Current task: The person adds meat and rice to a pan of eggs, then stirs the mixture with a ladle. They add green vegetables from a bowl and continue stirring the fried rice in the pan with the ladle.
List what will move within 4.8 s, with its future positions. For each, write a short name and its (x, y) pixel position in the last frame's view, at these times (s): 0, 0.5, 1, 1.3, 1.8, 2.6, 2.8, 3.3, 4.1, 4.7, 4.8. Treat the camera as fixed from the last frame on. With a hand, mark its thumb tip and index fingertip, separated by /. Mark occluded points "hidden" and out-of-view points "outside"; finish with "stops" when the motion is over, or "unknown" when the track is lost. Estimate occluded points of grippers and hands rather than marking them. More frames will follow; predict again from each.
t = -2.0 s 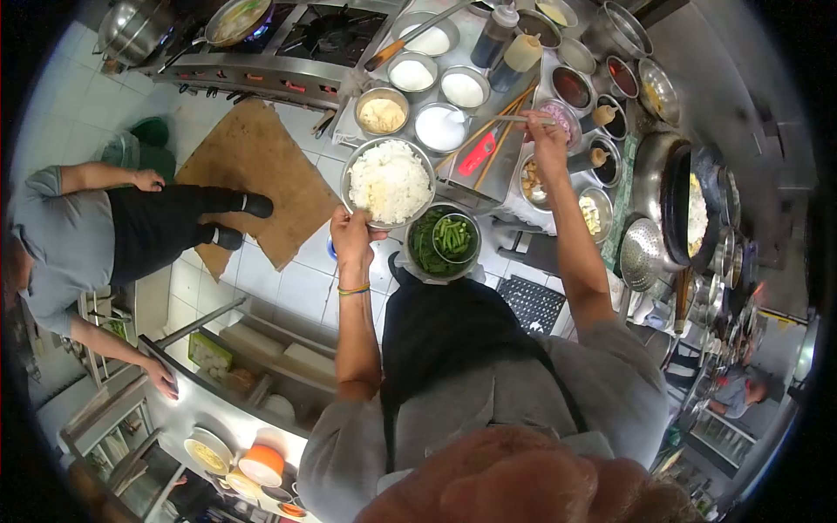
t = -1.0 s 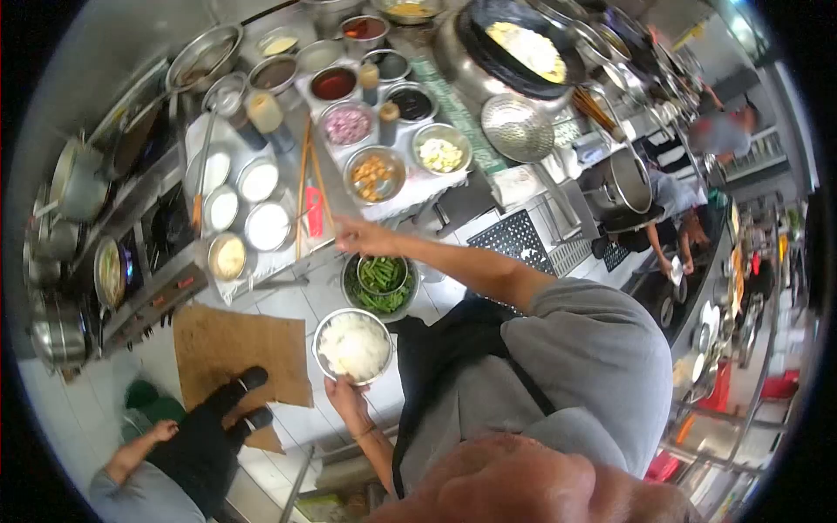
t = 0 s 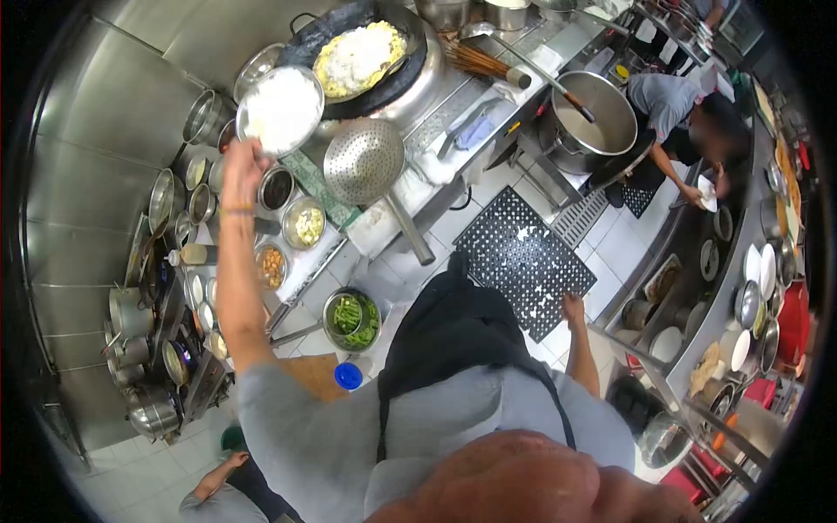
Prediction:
steel mixing bowl: (280, 111) (326, 35) (318, 36) (326, 51) (441, 50) (745, 246) (769, 280) (771, 300) (768, 303) hidden hidden
left hand: (254, 142)/(257, 136) (326, 47)/(325, 44) (306, 54)/(307, 51) (311, 68)/(313, 63) (411, 57)/(406, 54) (629, 174)/(624, 175) (613, 167)/(607, 167) (624, 188)/(618, 188) (551, 257)/(533, 256) (500, 195)/(493, 193) (488, 181)/(483, 176)
right hand: (564, 293)/(562, 295) (563, 304)/(563, 302) (559, 258)/(560, 254) (560, 266)/(559, 264) (601, 251)/(601, 249) (713, 274)/(710, 274) (748, 294)/(743, 293) (745, 289)/(748, 306) (651, 206)/(650, 199) (491, 127)/(498, 122) (486, 131)/(494, 126)

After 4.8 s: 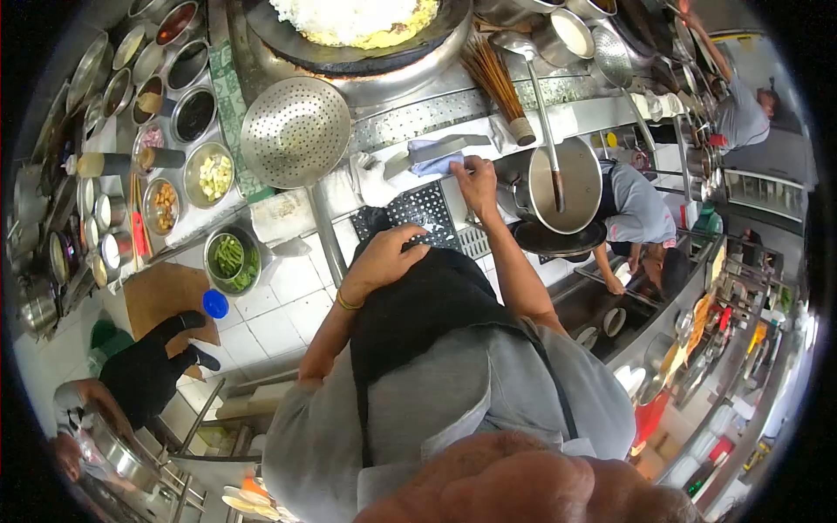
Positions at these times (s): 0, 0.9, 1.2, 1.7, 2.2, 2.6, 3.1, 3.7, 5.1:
light blue cloth: (435, 157) (461, 151) (475, 140) (451, 143) (406, 100) (427, 47) (424, 65) (428, 74) (435, 81)
long steel ladle with wooden handle: (541, 111) (541, 111) (541, 111) (541, 111) (541, 111) (541, 111) (541, 113) (558, 87) (505, 54)
black wok: (356, 21) (356, 21) (356, 21) (356, 21) (356, 21) outside (359, 41) (368, 29) (364, 3)
left hand: (426, 249)/(423, 233) (461, 152)/(455, 135) (444, 147)/(442, 135) (437, 145)/(444, 135) (388, 97)/(384, 90) (442, 54)/(417, 42) (446, 44)/(412, 54) (447, 69)/(418, 89) (451, 38)/(429, 56)
right hand: (453, 166)/(465, 162) (498, 137)/(480, 133) (498, 146)/(495, 141) (485, 122)/(489, 133) (446, 84)/(449, 81) (496, 86)/(505, 72) (540, 165)/(556, 154) (546, 156)/(545, 162) (589, 105)/(573, 72)

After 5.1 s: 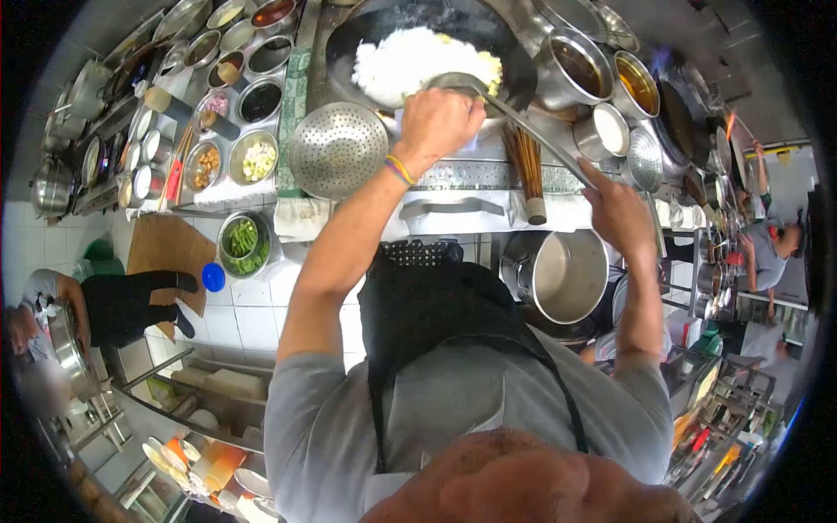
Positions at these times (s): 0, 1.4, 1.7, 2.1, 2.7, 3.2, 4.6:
light blue cloth: (460, 141) (450, 123) (450, 126) (401, 109) (444, 127) (453, 142) (440, 130)
long steel ladle with wooden handle: (534, 133) (514, 92) (515, 53) outside (425, 12) (479, 50) (471, 18)
left hand: (483, 107)/(462, 118) (461, 106)/(445, 117) (462, 106)/(445, 117) (462, 106)/(446, 115) (466, 111)/(445, 119) (473, 100)/(455, 110) (455, 107)/(438, 114)
right hand: (591, 191)/(583, 159) (529, 160)/(532, 127) (553, 63)/(541, 35) outside outside outside/(484, 10) outside/(470, 2)

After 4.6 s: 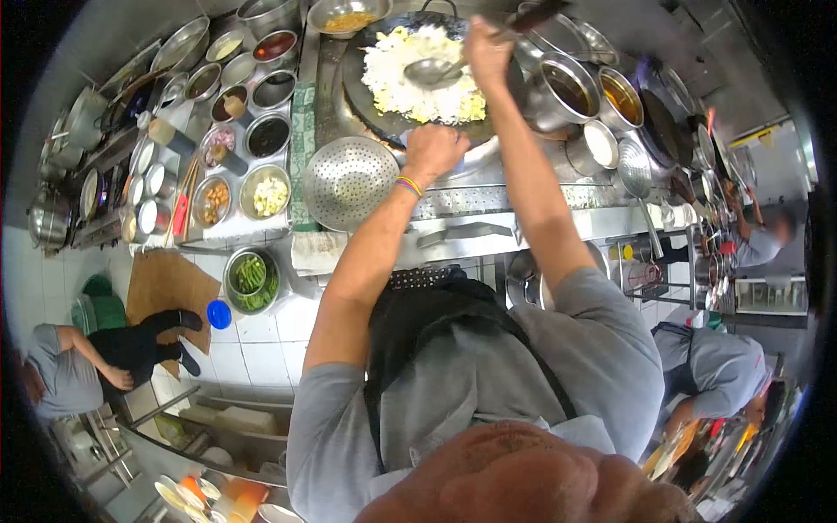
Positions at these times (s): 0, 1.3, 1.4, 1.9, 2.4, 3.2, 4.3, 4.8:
light blue cloth: (452, 161) (420, 171) (420, 165) (396, 173) (393, 107) (384, 107) (389, 111) (474, 213)
long steel ladle with wooden handle: (473, 52) (499, 127) (500, 132) (576, 160) (587, 138) (598, 160) (522, 192) (603, 178)
black wok: (429, 78) (408, 84) (410, 86) (414, 86) (410, 60) (396, 64) (397, 70) (463, 125)
left hand: (466, 139)/(450, 146) (436, 172)/(411, 175) (436, 163)/(411, 168) (410, 172)/(386, 176) (412, 104)/(382, 107) (402, 105)/(374, 110) (409, 105)/(380, 109) (487, 213)/(462, 216)
right hand: (478, 18)/(476, 39) (509, 201)/(520, 167) (500, 199)/(518, 170) (558, 192)/(567, 179) (579, 151)/(587, 142) (598, 185)/(595, 182) (516, 237)/(525, 216) (598, 218)/(603, 202)

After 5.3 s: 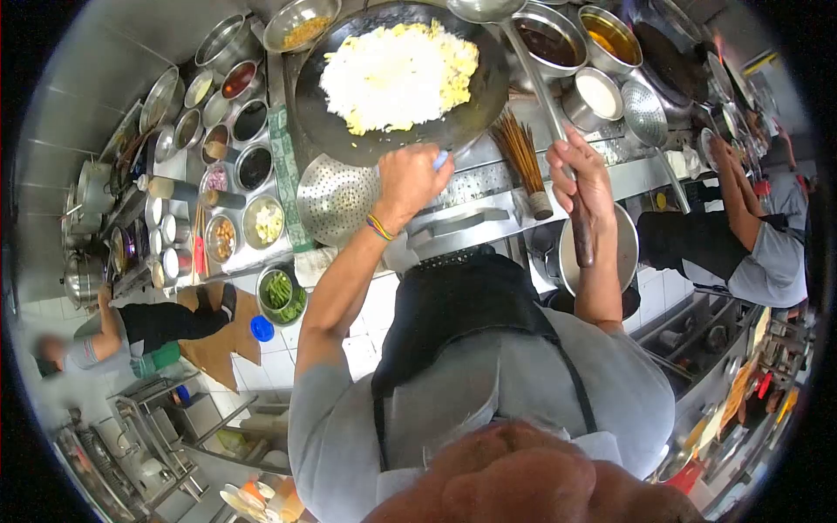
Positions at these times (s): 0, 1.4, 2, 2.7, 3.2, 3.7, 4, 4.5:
light blue cloth: (441, 161) (435, 155) (458, 217) (444, 199) (450, 197) (465, 198) (443, 157) (410, 153)
long steel ladle with wooden handle: (540, 92) (626, 161) (626, 161) (626, 161) (626, 161) (626, 161) (626, 161) (438, 66)
black wok: (400, 81) (429, 85) (450, 110) (443, 96) (448, 94) (448, 95) (405, 89) (358, 94)
left hand: (452, 155)/(430, 164) (452, 146)/(426, 150) (467, 203)/(446, 221) (450, 181)/(429, 205) (457, 178)/(435, 203) (472, 184)/(453, 202) (457, 156)/(437, 166) (427, 139)/(407, 151)
right hand: (561, 141)/(551, 119) (475, 277)/(474, 277) (510, 214)/(515, 208) (517, 219)/(521, 217) (519, 222)/(522, 222) (507, 247)/(512, 246) (537, 209)/(525, 202) (456, 100)/(457, 81)

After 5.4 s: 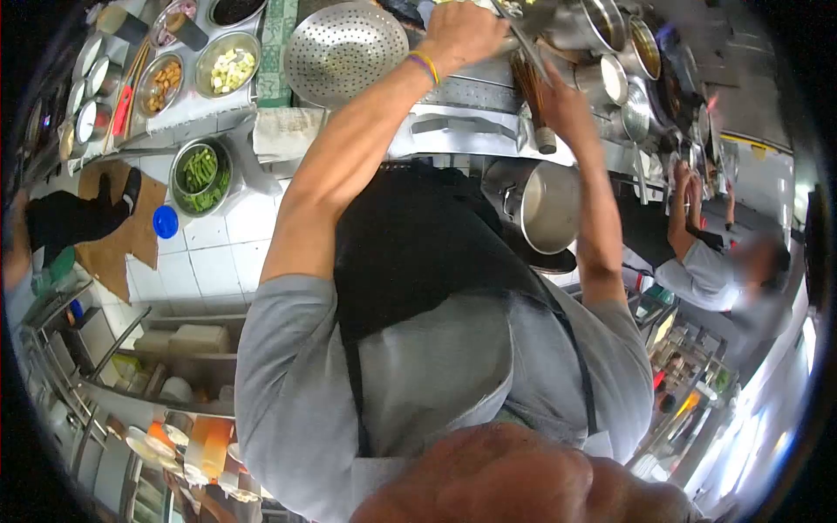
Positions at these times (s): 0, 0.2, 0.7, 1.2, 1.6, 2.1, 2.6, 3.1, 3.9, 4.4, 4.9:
light blue cloth: (429, 13) (431, 14) (435, 17) (492, 43) (491, 39) (490, 41) (451, 46) (476, 119) (493, 40) (495, 34) (529, 81)
long steel ladle with wooden handle: (526, 47) (572, 75) (567, 54) outside outside outside outside (610, 1) outside outside outside
black wok: (471, 7) (530, 13) outside outside outside outside outside outside outside outside outside
left hand: (511, 28)/(484, 35) (542, 39)/(517, 39) (504, 25)/(488, 34) (504, 18)/(487, 27) (502, 18)/(485, 28) (504, 18)/(485, 27) (530, 58)/(508, 67) (495, 88)/(474, 101) (503, 15)/(486, 23) (514, 23)/(482, 27) (554, 38)/(525, 47)
right hand: (544, 94)/(543, 66) (596, 112)/(589, 78) (580, 95)/(579, 58) outside outside outside outside outside outside outside outside

